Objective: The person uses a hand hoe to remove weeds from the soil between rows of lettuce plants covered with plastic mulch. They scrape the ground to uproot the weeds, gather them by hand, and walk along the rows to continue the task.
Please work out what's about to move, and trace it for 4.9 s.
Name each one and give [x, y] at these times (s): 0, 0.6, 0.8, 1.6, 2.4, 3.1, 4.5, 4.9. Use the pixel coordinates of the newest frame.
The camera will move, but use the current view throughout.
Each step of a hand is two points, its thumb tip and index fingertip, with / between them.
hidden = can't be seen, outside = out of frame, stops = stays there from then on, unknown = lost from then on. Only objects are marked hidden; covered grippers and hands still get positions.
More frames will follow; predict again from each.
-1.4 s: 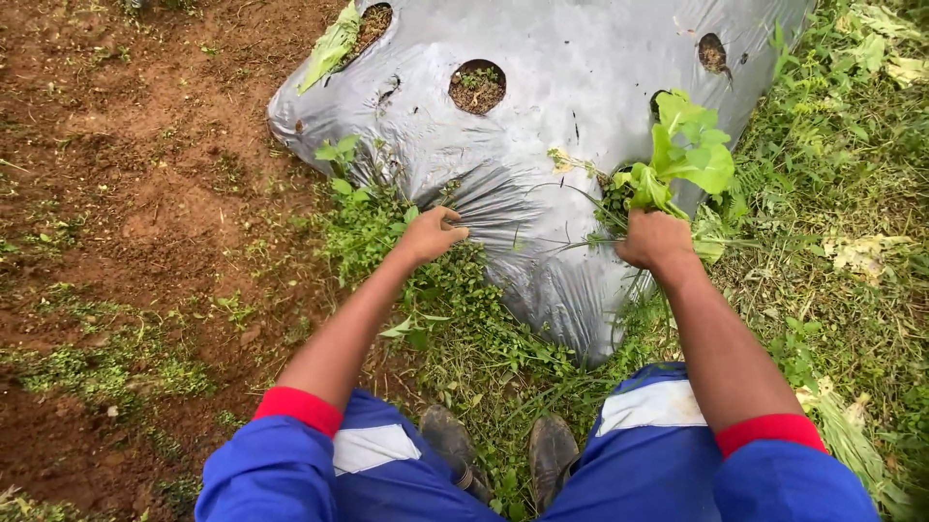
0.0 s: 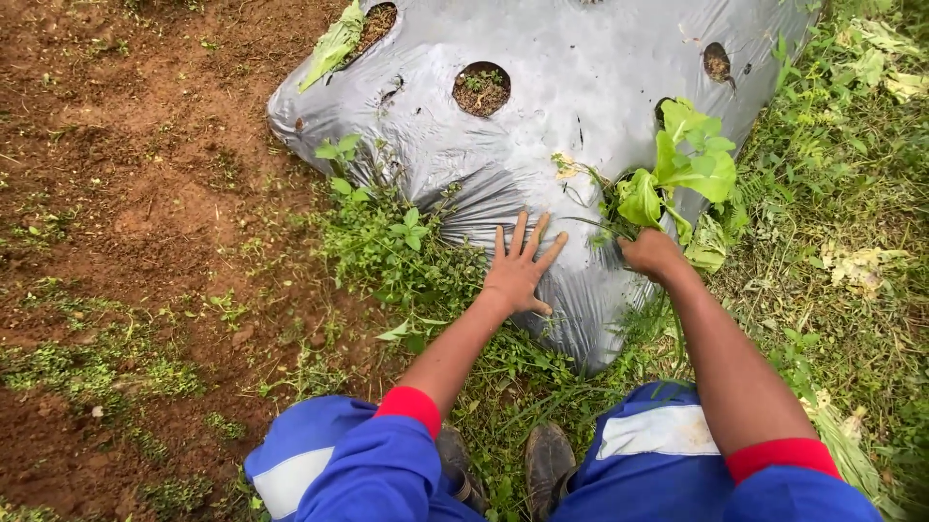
grassy weed clump with soil-covered roots: [624, 241] [630, 245] [630, 242] [636, 243] [619, 214] [533, 220] [465, 251] [465, 246]
small leafy weed with roots: hidden hidden hidden hidden hidden [635, 210] [615, 212] [624, 214]
left hand: [550, 309]/[566, 231] [550, 311]/[567, 231] [550, 309]/[566, 230] [550, 308]/[567, 229] [552, 307]/[569, 227] [544, 173]/[540, 198] [486, 272]/[460, 256] [485, 271]/[458, 254]
right hand: [615, 250]/[634, 258] [626, 258]/[640, 261] [627, 259]/[641, 263] [632, 253]/[649, 268] [620, 216]/[628, 229] [553, 236]/[564, 192] [613, 211]/[616, 206] [629, 220]/[625, 215]

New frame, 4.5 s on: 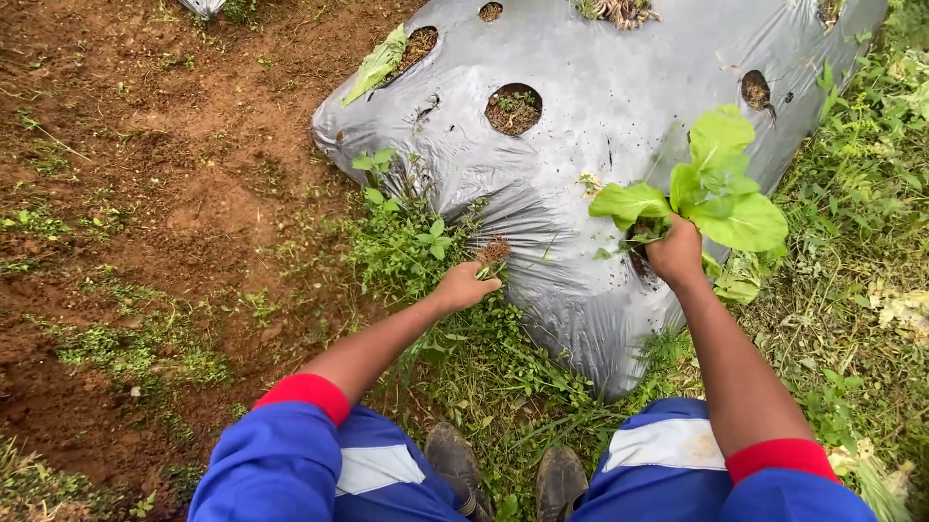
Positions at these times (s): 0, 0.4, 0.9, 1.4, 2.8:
grassy weed clump with soil-covered roots: [489, 261] [490, 256] [489, 256] [488, 245] [499, 242]
small leafy weed with roots: [644, 233] [654, 235] [688, 212] [634, 235] [589, 269]
left hand: [508, 283]/[484, 266] [508, 281]/[483, 264] [500, 279]/[481, 261] [512, 258]/[483, 253] [513, 244]/[485, 268]
right hand: [642, 232]/[646, 227] [659, 242]/[655, 237] [675, 215]/[692, 204] [653, 238]/[650, 236] [589, 276]/[591, 270]

